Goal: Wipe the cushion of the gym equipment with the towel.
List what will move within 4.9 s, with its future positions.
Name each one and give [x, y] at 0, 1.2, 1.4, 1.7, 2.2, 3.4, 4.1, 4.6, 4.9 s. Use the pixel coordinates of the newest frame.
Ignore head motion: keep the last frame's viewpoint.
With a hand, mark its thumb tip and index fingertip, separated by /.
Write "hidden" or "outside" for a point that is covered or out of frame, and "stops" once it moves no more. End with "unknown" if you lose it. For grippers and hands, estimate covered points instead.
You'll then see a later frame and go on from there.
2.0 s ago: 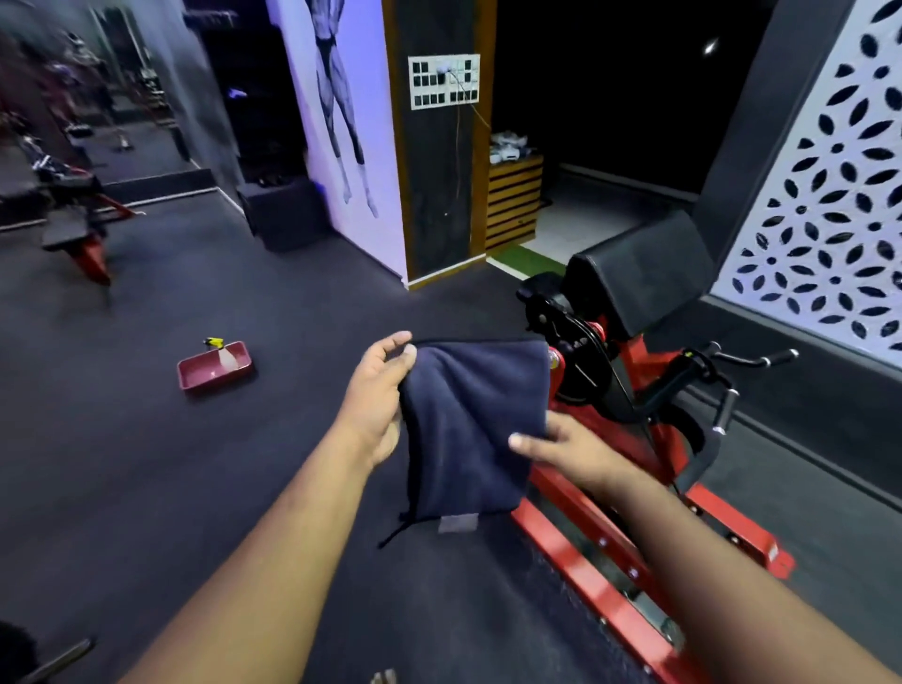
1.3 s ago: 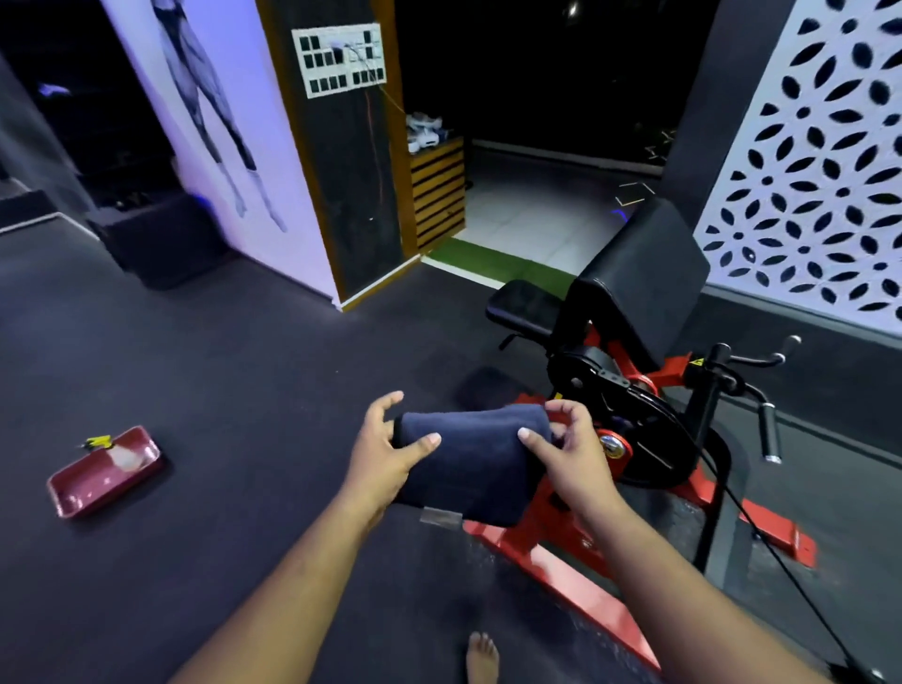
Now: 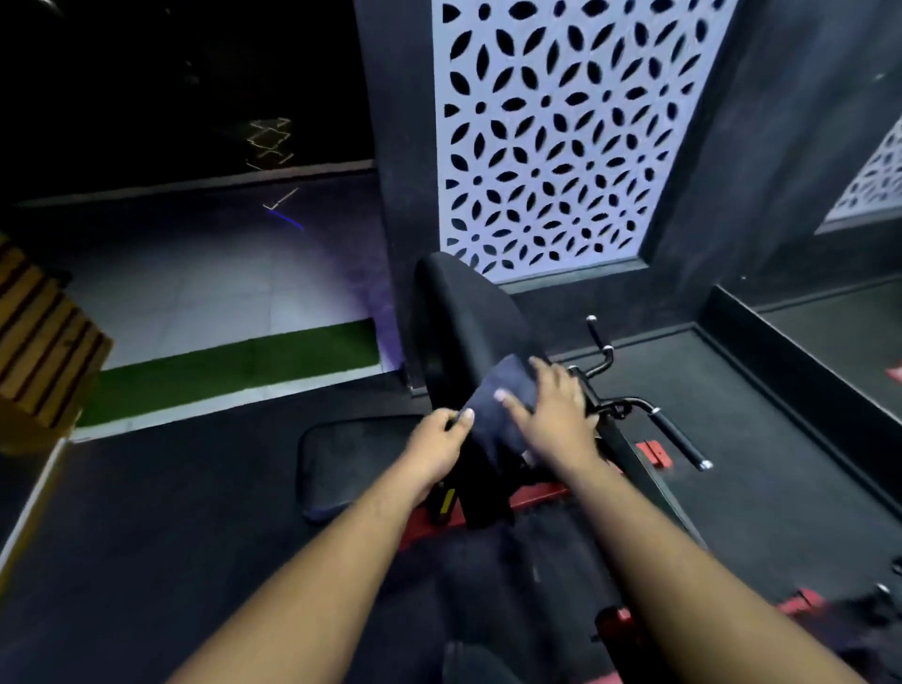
grey and green towel: [502, 406] [449, 265] [461, 272] [487, 287] [490, 289] [478, 281] [482, 299] [506, 317] [505, 315]
left hand: [468, 409]/[467, 429] [429, 281]/[419, 265] [451, 269]/[433, 260] [466, 263]/[439, 256] [467, 268]/[441, 256] [465, 256]/[438, 254] [482, 276]/[455, 267] [501, 295]/[479, 282] [501, 295]/[479, 285]
right hand: [502, 388]/[537, 360] [429, 268]/[438, 253] [452, 268]/[456, 253] [473, 292]/[479, 279] [484, 296]/[484, 281] [465, 275]/[466, 259] [474, 300]/[467, 281] [500, 312]/[502, 303] [508, 302]/[508, 292]

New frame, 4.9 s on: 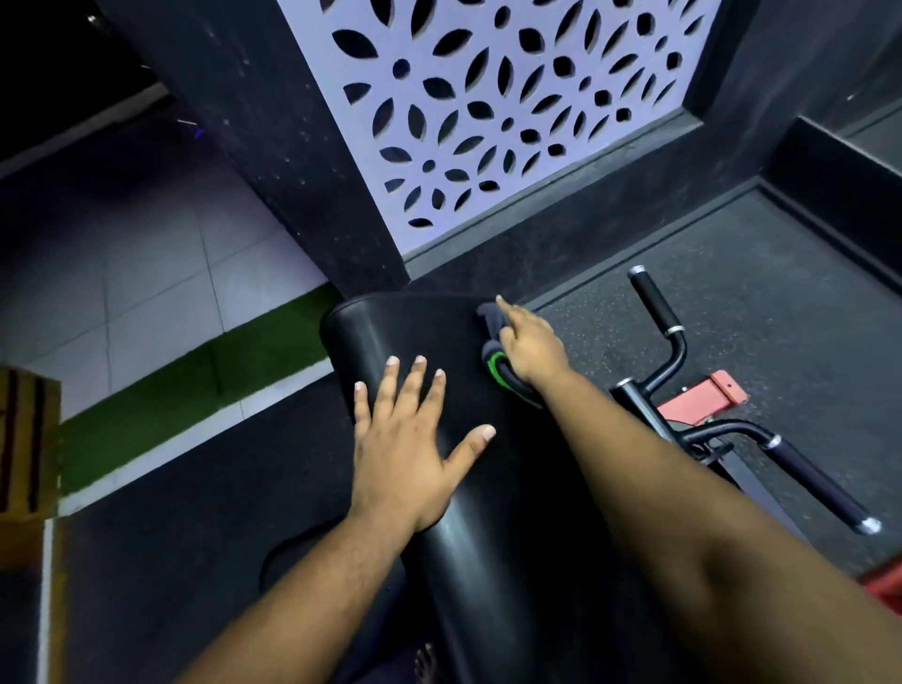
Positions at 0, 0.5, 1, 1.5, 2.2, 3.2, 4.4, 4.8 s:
grey and green towel: [502, 350] [565, 438] [565, 544] outside [632, 660] [578, 465] [523, 655] outside
left hand: [487, 422]/[439, 366] [484, 420]/[439, 367] [485, 456]/[449, 394] outside/[495, 531] outside/[546, 541] [589, 636]/[555, 522] [442, 618]/[492, 497] [400, 555]/[454, 467]
right hand: [503, 331]/[499, 300] [563, 441]/[552, 400] [564, 550]/[546, 482] outside/[593, 587] [600, 620]/[626, 553] [572, 446]/[569, 401] [433, 624]/[510, 549] [431, 657]/[506, 580]

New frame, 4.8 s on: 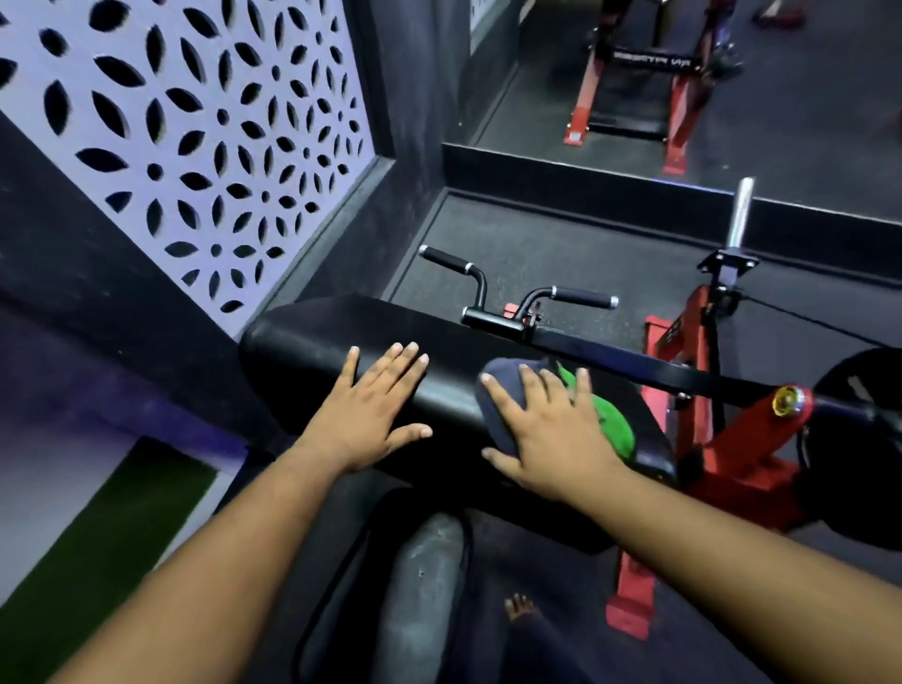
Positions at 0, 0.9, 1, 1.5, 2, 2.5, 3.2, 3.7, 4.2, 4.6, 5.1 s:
grey and green towel: [543, 412] [431, 417] [450, 413] [338, 398] [339, 423] [296, 401] [339, 416] [416, 441] [522, 474] [517, 528] [578, 517]
left hand: [427, 424]/[418, 355] [311, 412]/[369, 360] [301, 390]/[364, 342] [275, 373]/[356, 356] [285, 397]/[353, 379] [280, 395]/[352, 379] [289, 395]/[363, 378] [406, 450]/[494, 426] [474, 482]/[557, 449] stops
right hand: [488, 459]/[492, 382] [422, 433]/[456, 389] [424, 414]/[477, 402] [327, 400]/[376, 429] [341, 427]/[364, 436] [301, 407]/[330, 427] [342, 413]/[377, 441] [416, 432]/[457, 465] [518, 473]/[562, 503] [553, 538]/[570, 547] [575, 505]/[616, 545]

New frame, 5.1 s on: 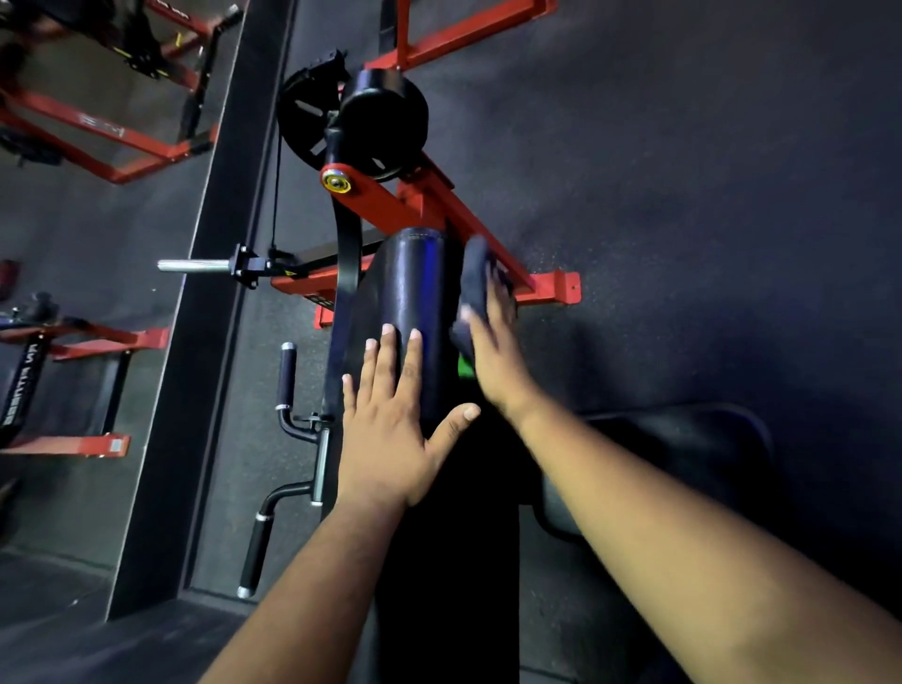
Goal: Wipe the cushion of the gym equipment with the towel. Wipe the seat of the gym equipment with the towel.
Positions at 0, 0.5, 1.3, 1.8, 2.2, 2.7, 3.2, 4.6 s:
grey and green towel: [474, 303] [467, 336] outside outside outside [734, 538] [686, 467] [586, 457]
left hand: [469, 403]/[411, 330] [462, 400]/[410, 329] outside outside outside [758, 561]/[707, 558] [679, 526]/[633, 525] [689, 508]/[635, 519]
right hand: [460, 305]/[487, 268] [461, 368]/[476, 317] outside outside outside [721, 512]/[702, 443] [695, 514]/[648, 476] [593, 472]/[556, 473]

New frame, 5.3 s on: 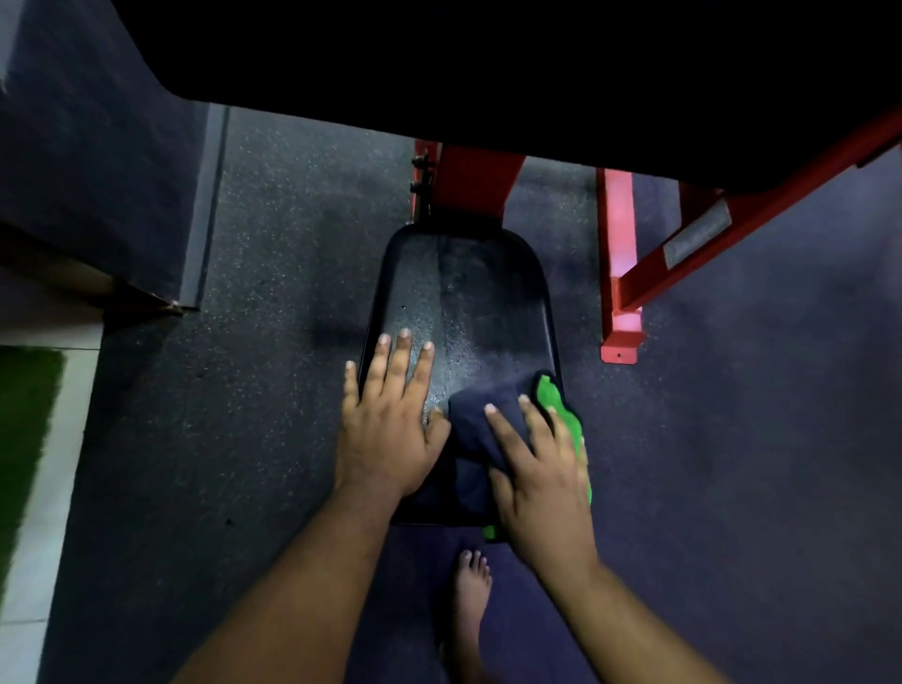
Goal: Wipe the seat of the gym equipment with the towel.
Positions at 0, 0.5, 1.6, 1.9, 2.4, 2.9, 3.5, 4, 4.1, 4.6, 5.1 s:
grey and green towel: [516, 448] [529, 430] [487, 297] [450, 286] [428, 398] [458, 472] [489, 474] [518, 386] [536, 420] [532, 371] [519, 348]
left hand: [434, 411]/[419, 347] [436, 414]/[419, 346] [432, 405]/[417, 344] [421, 402]/[390, 352] [457, 477]/[385, 470] [455, 572]/[353, 549] [413, 520]/[330, 478] [462, 427]/[408, 388] [466, 424]/[419, 376] [465, 428]/[424, 376] [467, 431]/[424, 377]
right hand: [495, 474]/[490, 410] [523, 443]/[523, 389] [467, 313]/[441, 271] [420, 312]/[391, 271] [418, 437]/[368, 404] [458, 519]/[394, 489] [471, 527]/[420, 483] [490, 386]/[482, 329] [514, 437]/[504, 374] [506, 382]/[508, 325] [507, 381]/[475, 324]

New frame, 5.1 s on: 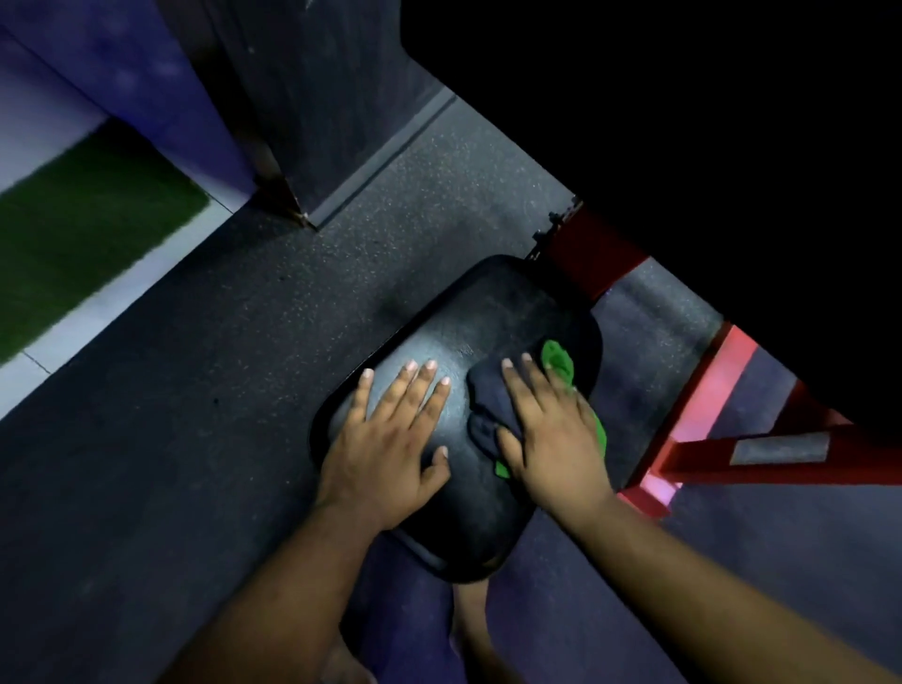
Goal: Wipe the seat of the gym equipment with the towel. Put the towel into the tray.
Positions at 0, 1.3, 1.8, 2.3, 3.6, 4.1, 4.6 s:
grey and green towel: [533, 412] [521, 325] [539, 325] [558, 345] hidden hidden hidden
right hand: [502, 432]/[509, 367] [494, 334]/[490, 278] [508, 311]/[528, 263] [539, 340]/[562, 302] unknown

